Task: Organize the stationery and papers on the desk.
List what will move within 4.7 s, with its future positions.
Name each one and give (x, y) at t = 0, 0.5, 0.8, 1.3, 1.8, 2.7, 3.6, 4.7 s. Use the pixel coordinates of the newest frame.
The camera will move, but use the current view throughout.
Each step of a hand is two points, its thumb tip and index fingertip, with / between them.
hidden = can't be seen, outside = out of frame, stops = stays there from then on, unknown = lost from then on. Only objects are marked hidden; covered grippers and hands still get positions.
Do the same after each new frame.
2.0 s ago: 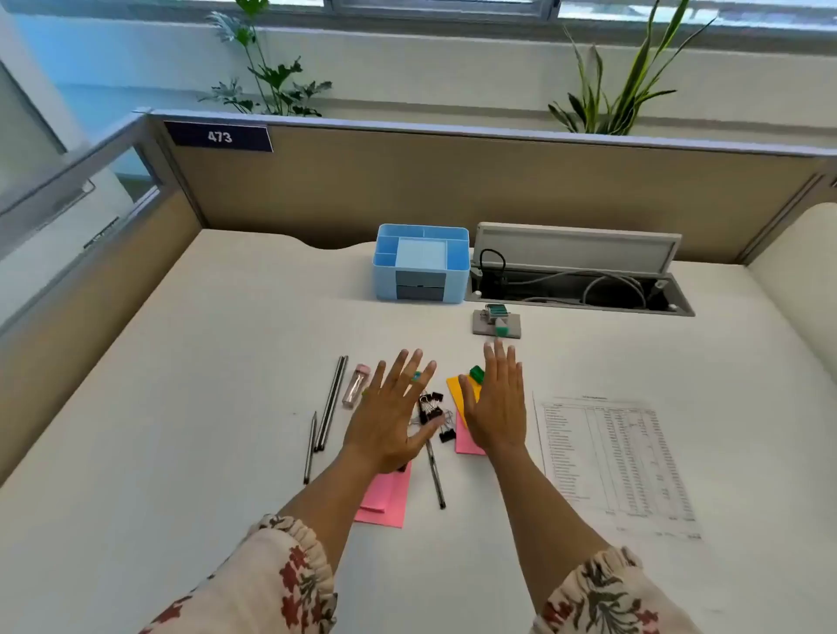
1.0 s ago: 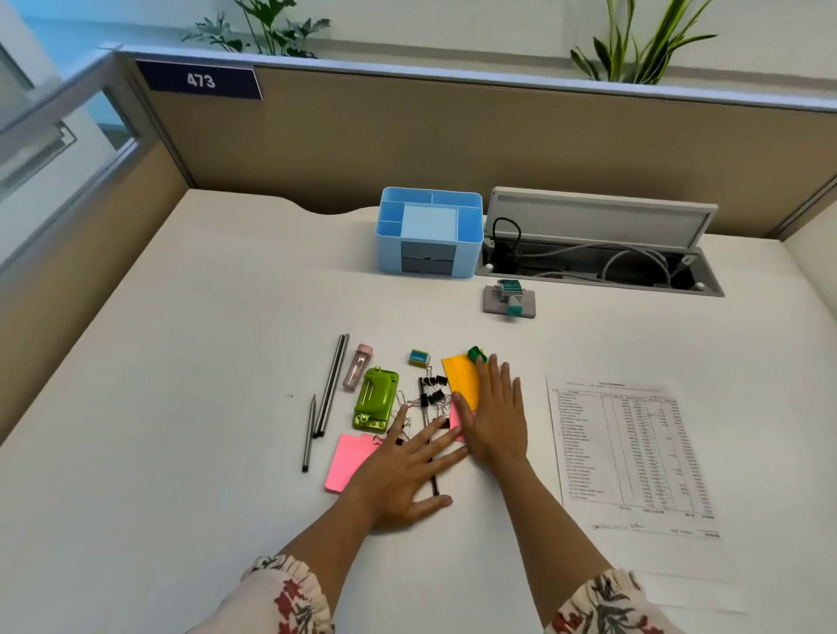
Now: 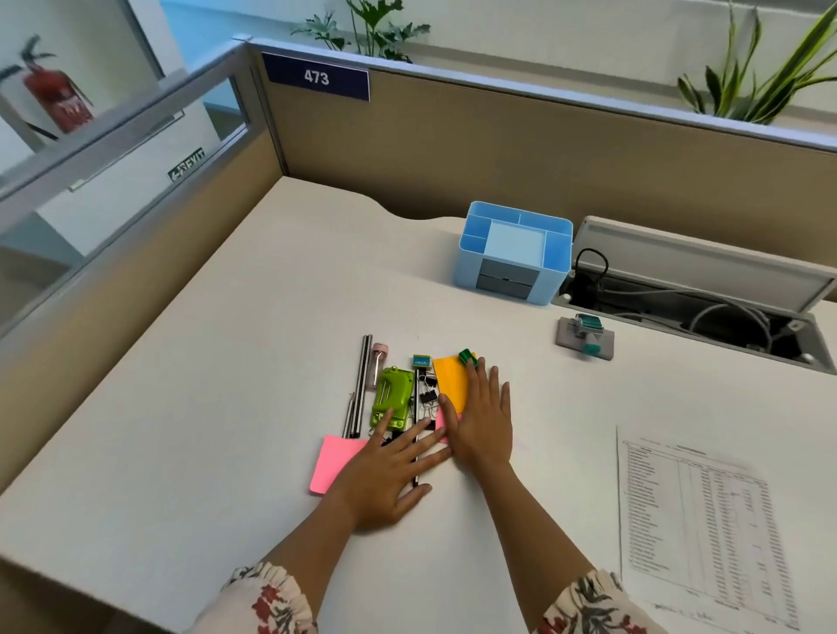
pile of stationery (pens, green punch, clips, pink pads): (390, 408) (352, 391) (325, 386) (297, 381) (293, 381) (283, 383) stops
printed paper sheet: (706, 536) (706, 536) (706, 536) (706, 536) (706, 536) (706, 536) (697, 560) (531, 474)
orange sticky notes: (450, 379) (409, 362) (380, 353) (350, 346) (356, 347) stops
pink sticky notes: (441, 420) (401, 400) (374, 392) (349, 388) (356, 381) stops
small green sharpener: (467, 357) (425, 338) (394, 330) (363, 321) stops
left hand: (429, 480)/(449, 440) (389, 454)/(405, 415) (364, 447)/(376, 403) (341, 439)/(349, 392) (340, 439)/(349, 393) (397, 448)/(397, 406) (463, 497)/(465, 435) (485, 531)/(485, 435)
right hand: (444, 391)/(472, 359) (404, 373)/(431, 342) (373, 368)/(400, 333) (340, 363)/(370, 323) (345, 374)/(381, 325) (409, 408)/(432, 369) (664, 522)/(671, 492) (512, 441)/(524, 416)

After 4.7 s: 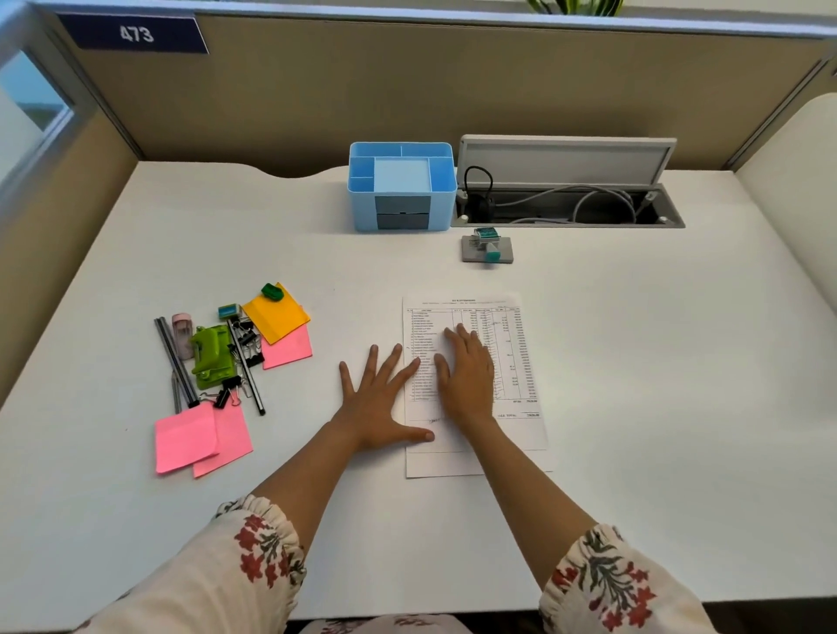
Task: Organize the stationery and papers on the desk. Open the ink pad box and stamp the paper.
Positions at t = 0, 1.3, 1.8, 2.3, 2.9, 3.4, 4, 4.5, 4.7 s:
printed paper sheet: (471, 382) (462, 387) (456, 392) stops
teal and metal rubber stamp: (488, 243) (488, 243) (488, 243) (488, 243) (487, 241) (500, 243) (507, 239) (520, 224) (521, 214)
left hand: (434, 433)/(416, 355) (426, 444)/(415, 358) (422, 369)/(400, 329) (475, 292)/(467, 262) (478, 258)/(459, 224) (476, 260)/(466, 233) (474, 262)/(467, 235) (473, 262)/(455, 214) (474, 261)/(456, 220)
right hand: (442, 354)/(448, 330) (500, 372)/(500, 342) (520, 335)/(534, 314) (495, 270)/(512, 254) (477, 239)/(501, 238) (496, 241)/(508, 251) (497, 263)/(505, 240) (506, 233)/(507, 228) (507, 218)/(508, 224)

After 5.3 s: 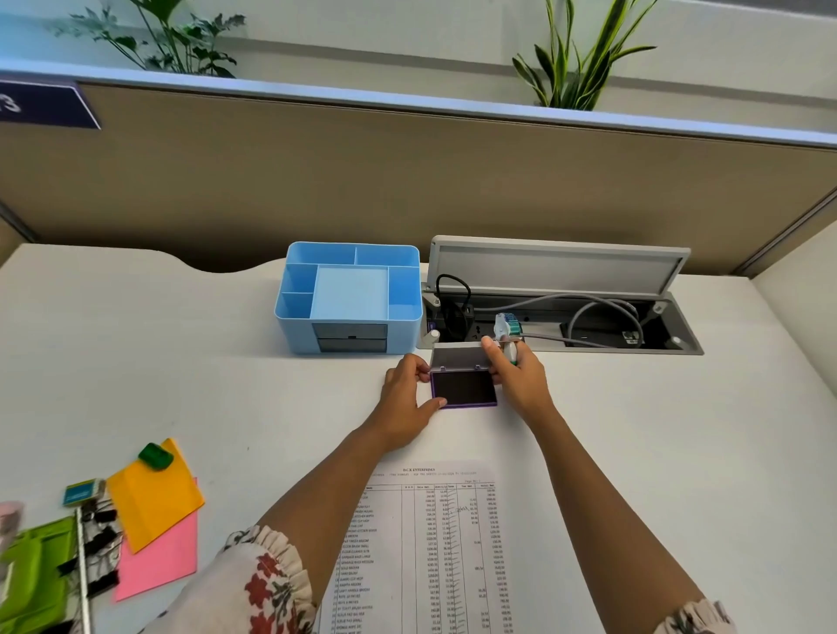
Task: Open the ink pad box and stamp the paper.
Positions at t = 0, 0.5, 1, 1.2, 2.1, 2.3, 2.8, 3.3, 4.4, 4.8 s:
teal and metal rubber stamp: (507, 333) (508, 333) (527, 343) (512, 368) (467, 375) (465, 374) (464, 380) (463, 377) (464, 379) (484, 379)
right hand: (486, 341)/(493, 345) (486, 332)/(494, 343) (516, 363)/(521, 355) (516, 380)/(522, 372) (457, 373)/(468, 369) (455, 372)/(466, 371) (460, 376)/(471, 382) (462, 375)/(470, 378) (465, 375)/(471, 381) (490, 371)/(495, 374)

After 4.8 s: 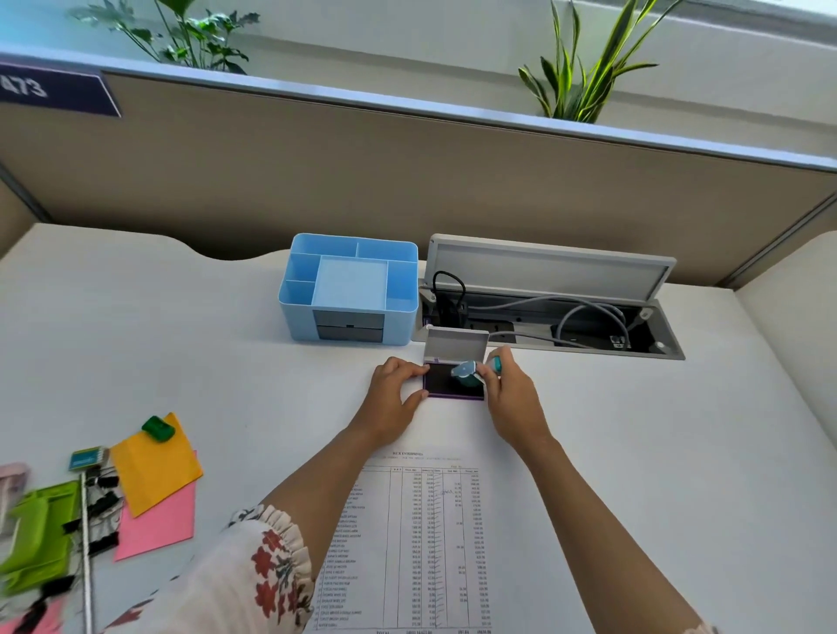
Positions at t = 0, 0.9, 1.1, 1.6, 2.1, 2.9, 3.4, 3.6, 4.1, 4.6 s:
teal and metal rubber stamp: (473, 371) (516, 415) (518, 448) (534, 526) (526, 582) outside outside outside outside outside
left hand: (424, 389)/(427, 365) (423, 416)/(416, 382) (433, 462)/(428, 421) (439, 567)/(434, 510) outside/(433, 594) outside/(428, 547) stops
right hand: (479, 363)/(484, 367) (541, 412)/(530, 414) (542, 445)/(531, 448) (563, 525)/(548, 529) (556, 582)/(544, 587) outside outside outside outside outside

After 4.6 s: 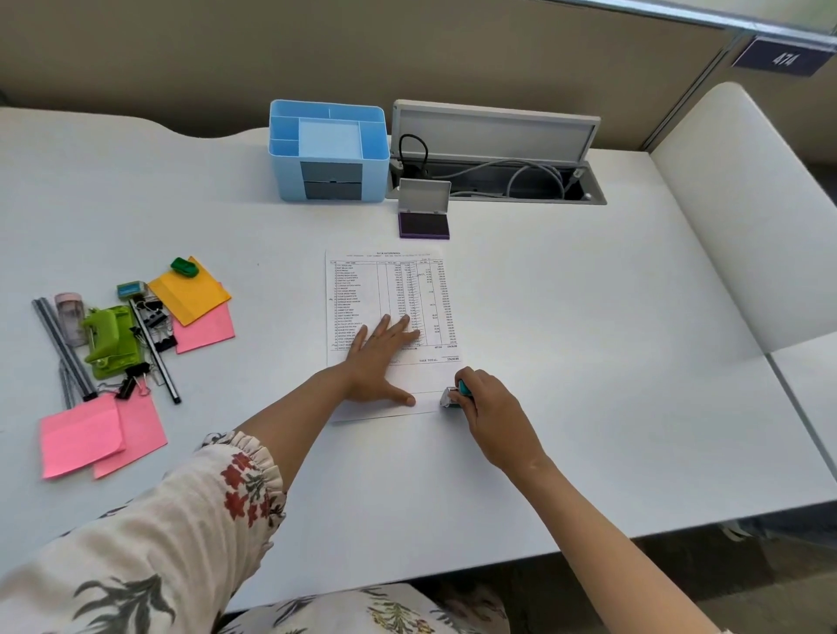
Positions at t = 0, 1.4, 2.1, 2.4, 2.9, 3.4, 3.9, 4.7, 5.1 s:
teal and metal rubber stamp: (455, 395) (451, 393) (452, 399) (452, 397) (518, 383) (515, 355) (505, 314) (497, 287) (494, 284)
left hand: (417, 401)/(417, 329) (416, 401)/(416, 328) (415, 401)/(417, 329) (415, 401)/(417, 329) (415, 402)/(416, 329) (427, 395)/(425, 320) (433, 306)/(422, 252) (433, 234)/(428, 164) (434, 232)/(435, 195)
right hand: (459, 391)/(465, 396) (453, 384)/(462, 387) (458, 393)/(463, 398) (457, 389)/(465, 394) (537, 386)/(526, 387) (534, 359)/(522, 364) (519, 318)/(513, 323) (514, 288)/(504, 287) (513, 284)/(500, 281)

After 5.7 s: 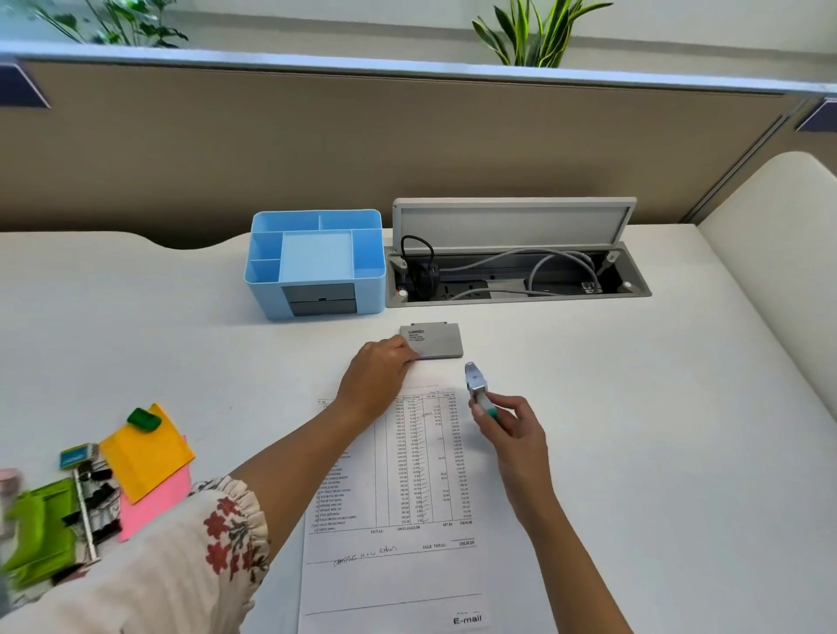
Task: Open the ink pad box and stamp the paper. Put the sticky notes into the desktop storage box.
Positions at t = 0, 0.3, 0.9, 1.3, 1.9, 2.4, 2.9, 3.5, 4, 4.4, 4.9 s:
teal and metal rubber stamp: (479, 388) (457, 350) (432, 336) stops
orange sticky notes: (146, 454) (146, 454) (146, 454) (146, 454) (146, 454) (146, 454) (151, 449) (229, 474) (230, 477) (217, 481) (196, 469)
pink sticky notes: (154, 506) (154, 506) (154, 506) (154, 506) (154, 506) (154, 506) (170, 501) (236, 531) (245, 538) (245, 545) (201, 542)
small green sharpener: (144, 420) (144, 420) (144, 420) (144, 420) (144, 420) (144, 420) (147, 419) (219, 443) (228, 443) (206, 453) (198, 475)
left hand: (412, 356)/(419, 350) (410, 357)/(417, 351) (411, 359)/(416, 354) (409, 356)/(411, 353) (372, 427)/(361, 402) (284, 494)/(269, 468) (165, 528)/(128, 482) (243, 537)/(212, 506) (238, 518)/(166, 523) (230, 518)/(171, 533) (215, 546)/(172, 547)
right hand: (474, 409)/(484, 402) (446, 375)/(463, 366) (427, 358)/(437, 342) (423, 361)/(444, 334) (463, 417)/(485, 401) (391, 475)/(404, 457) (316, 511)/(323, 489) (300, 519)/(299, 502) (211, 506)/(248, 447) (203, 526)/(241, 457) (212, 461)/(215, 457)

